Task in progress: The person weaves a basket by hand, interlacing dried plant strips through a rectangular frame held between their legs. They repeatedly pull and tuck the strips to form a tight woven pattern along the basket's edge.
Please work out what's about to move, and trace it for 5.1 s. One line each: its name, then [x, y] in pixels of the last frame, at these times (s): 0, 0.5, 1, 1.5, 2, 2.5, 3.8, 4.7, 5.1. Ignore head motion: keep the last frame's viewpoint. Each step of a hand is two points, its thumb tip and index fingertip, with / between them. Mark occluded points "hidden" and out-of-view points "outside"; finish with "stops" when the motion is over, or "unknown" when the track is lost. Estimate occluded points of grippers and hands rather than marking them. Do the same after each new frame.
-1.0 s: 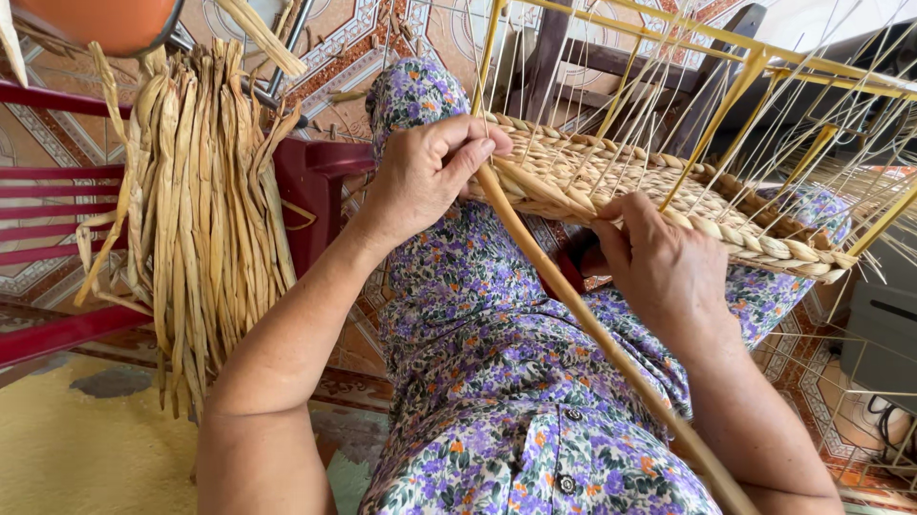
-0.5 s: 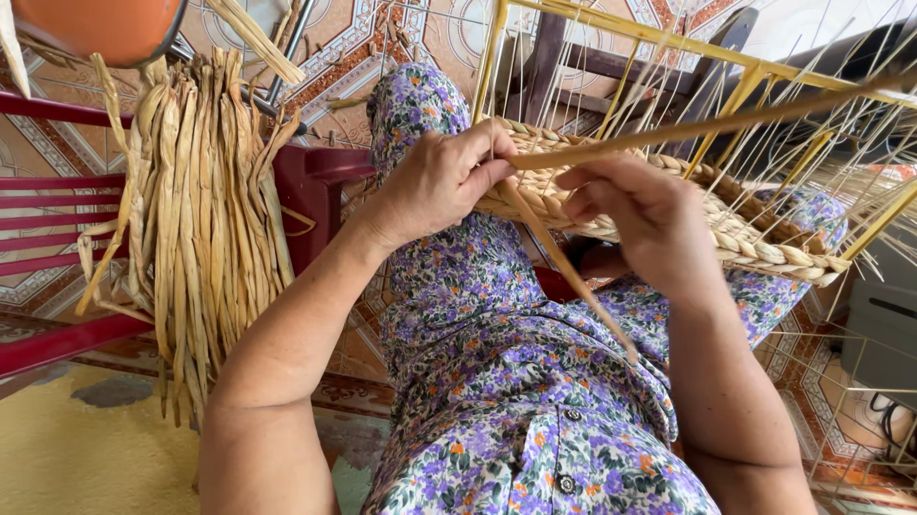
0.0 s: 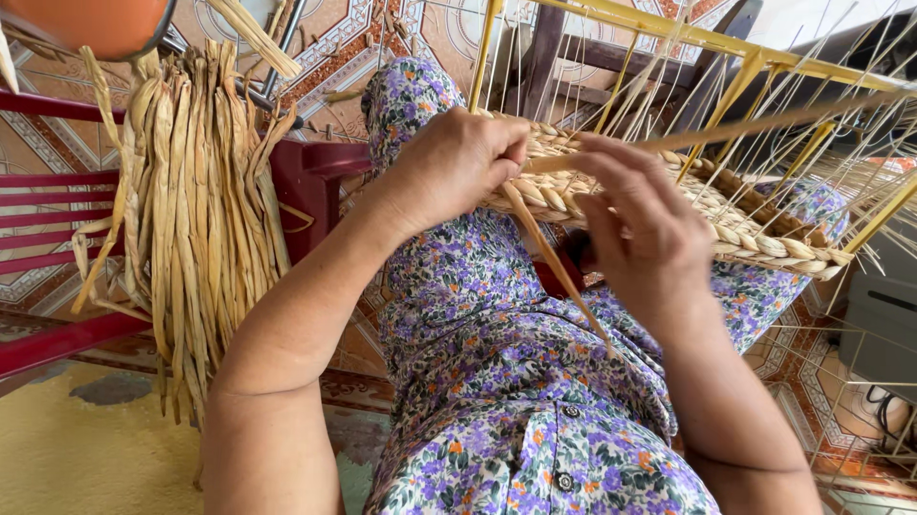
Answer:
woven basket on yellow wire frame: [673, 164] [651, 157] [668, 170] [670, 164] [669, 166] [674, 161] [661, 158] [653, 104] [615, 97]
long dried plant strip: [702, 137] [708, 176] [703, 171] [685, 247] [653, 223] hidden hidden hidden hidden
short tapered dried plant strip: [559, 269] [540, 272] [542, 275] [553, 261] [560, 238] [629, 181] [618, 281] [614, 217] [552, 203]
left hand: [523, 158]/[512, 161] [530, 169]/[539, 164] [519, 158]/[522, 162] [513, 138]/[522, 149] [530, 153]/[528, 149] [524, 158]/[519, 152] [518, 96]/[519, 54] [495, 141]/[498, 55] [481, 154]/[485, 71]
right hand: [579, 188]/[578, 160] [614, 172]/[632, 169] [542, 239]/[540, 189] [638, 231]/[616, 225] [583, 264]/[576, 253] [576, 180]/[570, 159] [622, 194]/[608, 178] [642, 166]/[692, 94] [623, 176]/[664, 101]

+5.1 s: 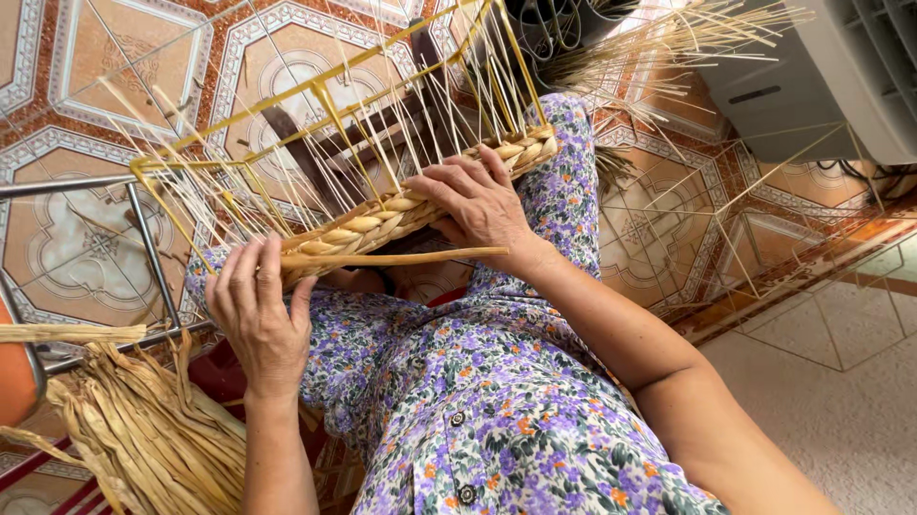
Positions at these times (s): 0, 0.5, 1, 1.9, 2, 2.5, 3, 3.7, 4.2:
woven basket on yellow wire frame: [365, 172] [380, 148] [383, 153] [404, 142] [401, 143] [389, 179] [412, 143] [344, 137] [329, 111]
short tapered dried plant strip: [401, 259] [414, 245] [412, 253] [448, 227] [446, 219] [352, 263] [376, 253] [288, 222] [281, 236]
dark-handled metal scissors: hidden hidden outside [688, 39] [659, 84] [448, 141] [478, 184] [403, 167] [354, 167]
left hand: [324, 269]/[270, 226] [341, 230]/[291, 173] [339, 216]/[284, 155] [351, 238]/[290, 222] [345, 255]/[295, 241] [290, 275]/[262, 260] [276, 234]/[246, 201] [269, 213]/[180, 156] [298, 264]/[170, 217]
right hand: [414, 216]/[384, 160] outside [512, 19]/outside outside [618, 20]/outside [424, 150]/[414, 98] [466, 169]/[437, 126] [382, 164]/[335, 107] [326, 166]/[300, 94]

